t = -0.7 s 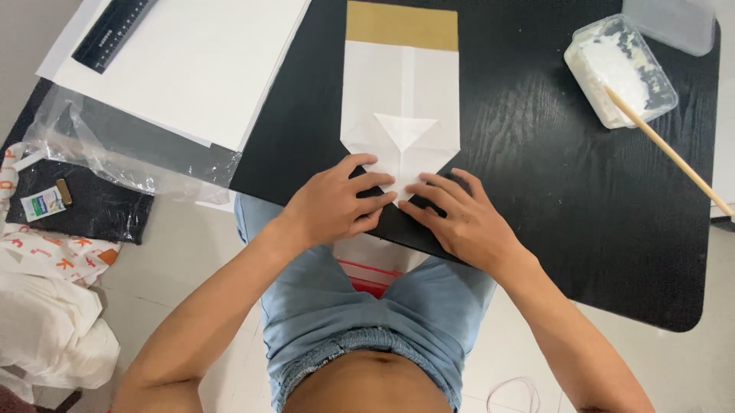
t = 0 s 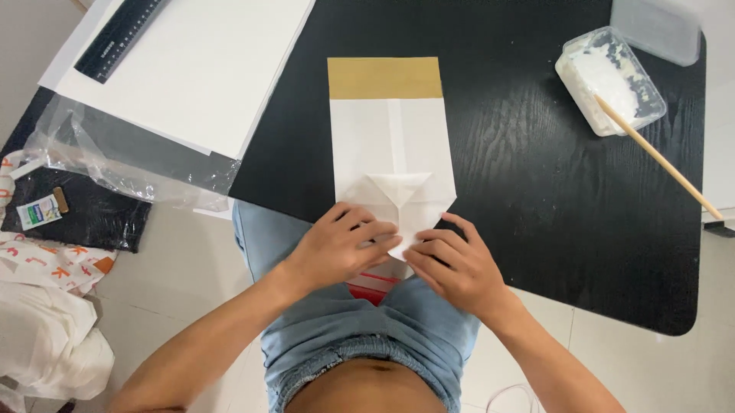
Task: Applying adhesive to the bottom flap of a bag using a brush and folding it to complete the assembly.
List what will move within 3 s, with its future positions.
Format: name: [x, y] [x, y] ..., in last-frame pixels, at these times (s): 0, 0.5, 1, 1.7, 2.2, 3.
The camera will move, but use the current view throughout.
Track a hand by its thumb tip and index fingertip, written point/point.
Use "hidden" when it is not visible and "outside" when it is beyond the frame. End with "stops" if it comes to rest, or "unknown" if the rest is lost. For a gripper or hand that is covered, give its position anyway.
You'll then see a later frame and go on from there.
white paper bag with gold band: [392, 155] [396, 141] [403, 108] stops
left hand: [390, 256]/[401, 239] [397, 229]/[398, 222] [386, 187]/[383, 183] [382, 181]/[376, 181] [381, 183]/[371, 181] [383, 174]/[375, 178]
right hand: [408, 263]/[406, 259] [424, 228]/[423, 210] [424, 186]/[425, 182] [430, 182]/[431, 180] [438, 182]/[440, 180] [436, 175]/[436, 177]

